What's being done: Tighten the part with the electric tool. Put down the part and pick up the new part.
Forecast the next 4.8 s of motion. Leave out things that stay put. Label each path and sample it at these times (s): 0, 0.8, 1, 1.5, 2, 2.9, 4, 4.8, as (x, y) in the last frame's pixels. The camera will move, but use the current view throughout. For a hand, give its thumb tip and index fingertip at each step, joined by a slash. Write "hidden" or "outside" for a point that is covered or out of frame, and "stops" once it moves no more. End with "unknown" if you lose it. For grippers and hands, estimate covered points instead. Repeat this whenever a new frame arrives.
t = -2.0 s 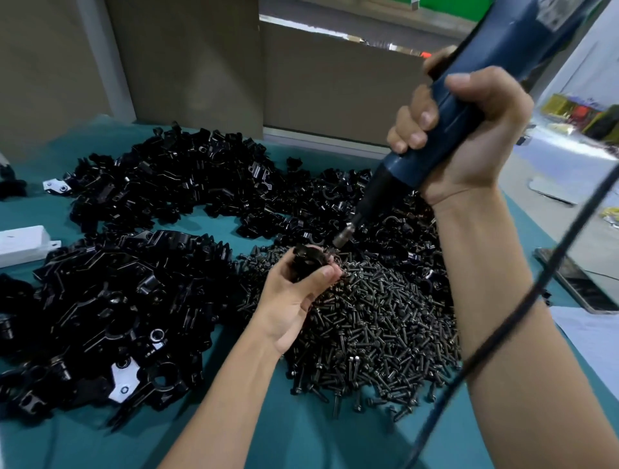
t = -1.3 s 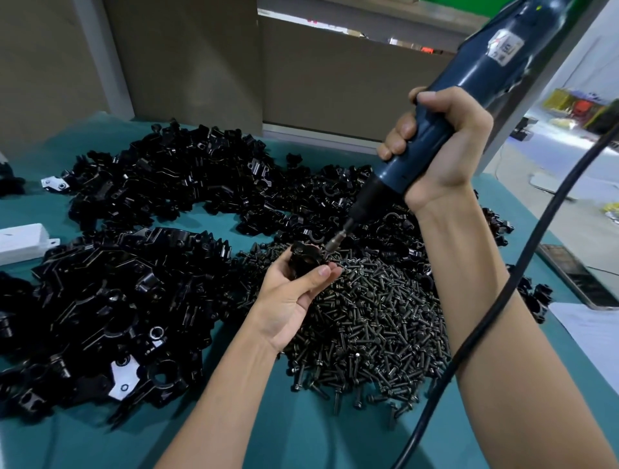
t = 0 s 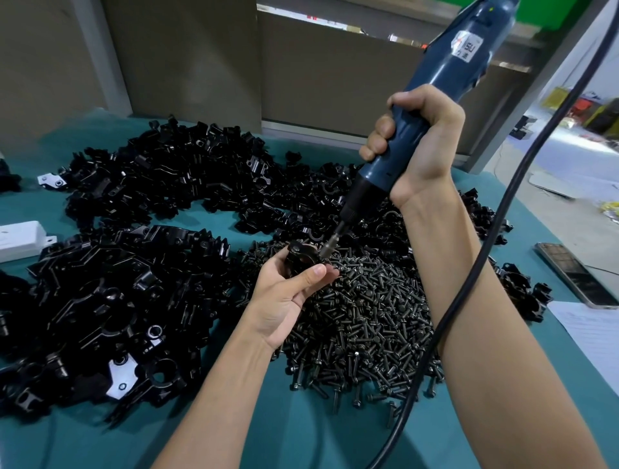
blue electric screwdriver: (423, 111) (425, 111) (423, 111) (434, 112) (503, 105) hidden hidden hidden
black clamp assembly: (303, 257) (300, 256) (302, 258) (312, 264) (328, 271) hidden hidden hidden
left hand: (323, 270)/(314, 253) (321, 269)/(309, 248) (320, 270)/(306, 246) (330, 275)/(320, 255) (351, 296)/(338, 275) unknown
right hand: (388, 104)/(397, 113) (385, 110)/(393, 118) (383, 113)/(391, 119) (396, 118)/(393, 118) (471, 141)/(437, 123) unknown

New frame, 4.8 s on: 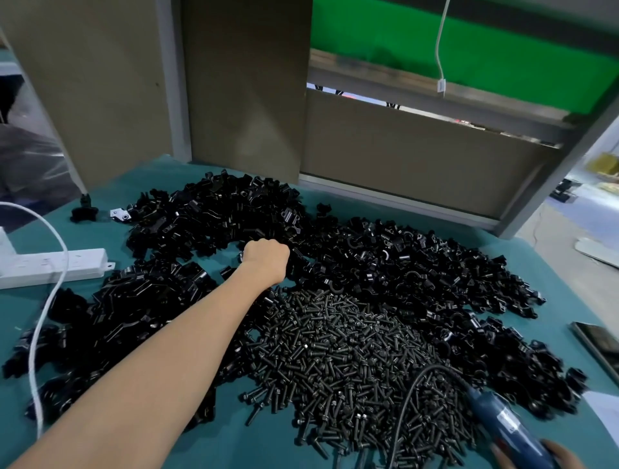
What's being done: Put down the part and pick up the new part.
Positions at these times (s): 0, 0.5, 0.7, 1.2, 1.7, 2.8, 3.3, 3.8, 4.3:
black clamp body: hidden hidden hidden hidden hidden (319, 294) (323, 294) (324, 295) (329, 302)
black curved clamp cap: hidden hidden hidden hidden hidden hidden hidden (440, 264) (396, 279)

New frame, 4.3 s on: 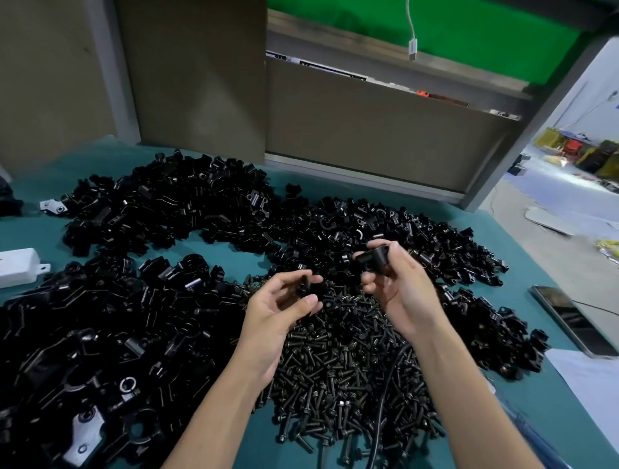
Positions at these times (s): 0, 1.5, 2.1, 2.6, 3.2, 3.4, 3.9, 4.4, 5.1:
black clamp body: (306, 288) (308, 291) (281, 282) (283, 284) (286, 287) stops
black curved clamp cap: (373, 258) (314, 278) (284, 270) (287, 273) (289, 275) stops
left hand: (317, 299)/(313, 273) (304, 286)/(306, 270) (274, 273)/(282, 268) (278, 275)/(286, 269) (282, 277)/(288, 274) (284, 278)/(291, 273) stops
right hand: (389, 244)/(364, 247) (341, 281)/(329, 266) (353, 294)/(352, 294) (375, 285)/(368, 289) (357, 290)/(357, 291) (369, 281)/(362, 278) (367, 267)/(354, 270) (345, 298)/(343, 283) (337, 267)/(326, 274)

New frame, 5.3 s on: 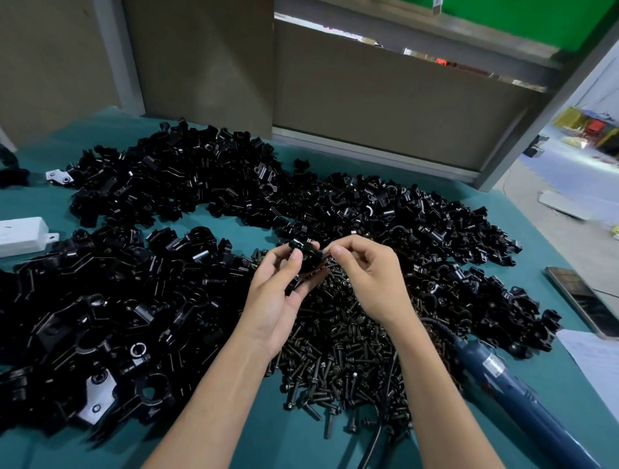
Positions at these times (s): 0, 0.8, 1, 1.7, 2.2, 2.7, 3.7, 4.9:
black clamp body: (304, 262) (307, 266) (308, 263) (305, 263) (321, 270) (319, 272) (321, 272) (298, 260)
black curved clamp cap: (307, 250) (310, 254) (311, 252) (308, 251) (327, 261) (324, 261) (324, 263) (302, 250)
left hand: (297, 252)/(304, 246) (301, 255)/(311, 248) (299, 253)/(311, 248) (297, 253)/(307, 247) (325, 265)/(326, 256) (324, 266)/(326, 256) (323, 265)/(328, 259) (292, 250)/(298, 247)
right hand: (335, 246)/(326, 254) (329, 249)/(322, 256) (349, 244)/(336, 241) (354, 276)/(349, 258) (339, 240)/(342, 233) (333, 246)/(332, 238) (332, 251)/(332, 250) (408, 281)/(395, 272)

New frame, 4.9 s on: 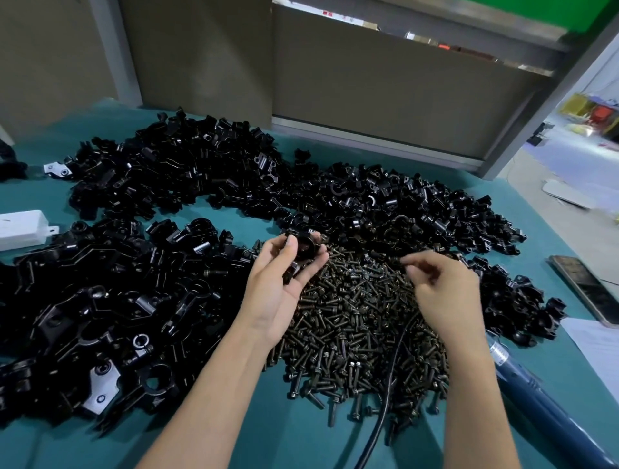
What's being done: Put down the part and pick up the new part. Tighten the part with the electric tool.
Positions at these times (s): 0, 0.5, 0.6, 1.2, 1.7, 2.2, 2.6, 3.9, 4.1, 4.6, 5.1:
blue electric screwdriver: (546, 406) (546, 406) (546, 406) (546, 406) (546, 406) (546, 406) (546, 406) (571, 210) (486, 166) (454, 152) (451, 141)
black clamp body: (301, 251) (297, 250) (298, 251) (304, 254) (314, 255) (320, 256) (316, 256) (304, 254) (304, 257) (306, 261) (314, 267)
black curved clamp cap: (305, 241) (300, 240) (301, 241) (308, 245) (315, 244) (321, 244) (317, 245) (307, 248) (309, 250) (310, 254) (319, 260)
dark metal bolt: hidden hidden hidden (355, 262) (331, 248) (333, 234) (323, 240) hidden hidden hidden hidden
left hand: (294, 240)/(300, 238) (289, 237)/(296, 239) (290, 238)/(296, 240) (300, 241)/(306, 240) (311, 247)/(317, 244) (320, 251)/(324, 244) (319, 251)/(322, 244) (332, 266)/(317, 231) (334, 269)/(320, 232) (340, 272)/(324, 238) (339, 283)/(333, 248)
right hand: (412, 271)/(399, 263) (365, 278)/(354, 277) (363, 279)/(351, 280) (362, 258)/(360, 255) (342, 248)/(322, 238) (332, 236)/(338, 234) (325, 245)/(326, 239) (542, 185)/(556, 174) (442, 140)/(455, 147) (414, 134)/(425, 144) (413, 121)/(422, 129)

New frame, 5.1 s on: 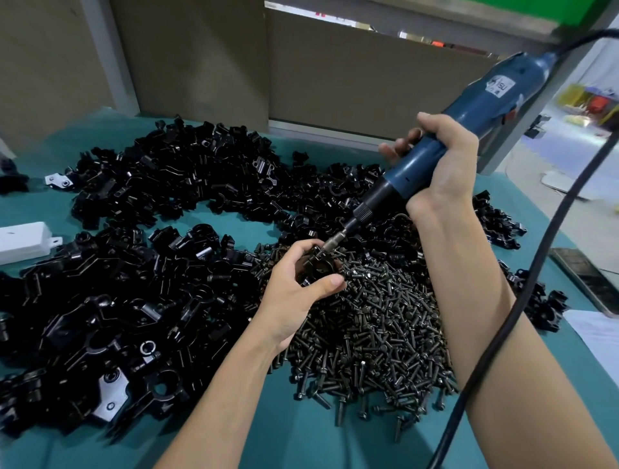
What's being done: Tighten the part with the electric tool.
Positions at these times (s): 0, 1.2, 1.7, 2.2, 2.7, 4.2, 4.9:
blue electric screwdriver: (445, 140) (436, 135) (436, 136) (429, 140) (426, 138) (470, 117) (466, 111)
black clamp body: (315, 268) (313, 268) (312, 265) (309, 267) (307, 265) (305, 258) (314, 263)
black curved clamp cap: (320, 261) (318, 261) (317, 259) (314, 261) (312, 258) (309, 250) (318, 255)
left hand: (341, 282)/(334, 248) (351, 275)/(331, 245) (349, 274)/(330, 244) (343, 274)/(327, 245) (338, 271)/(322, 245) (328, 268)/(318, 244) (334, 275)/(326, 252)
right hand: (408, 121)/(418, 128) (404, 115)/(416, 126) (407, 115)/(416, 129) (402, 115)/(410, 129) (397, 114)/(405, 128) (435, 102)/(424, 103) (426, 95)/(411, 91)

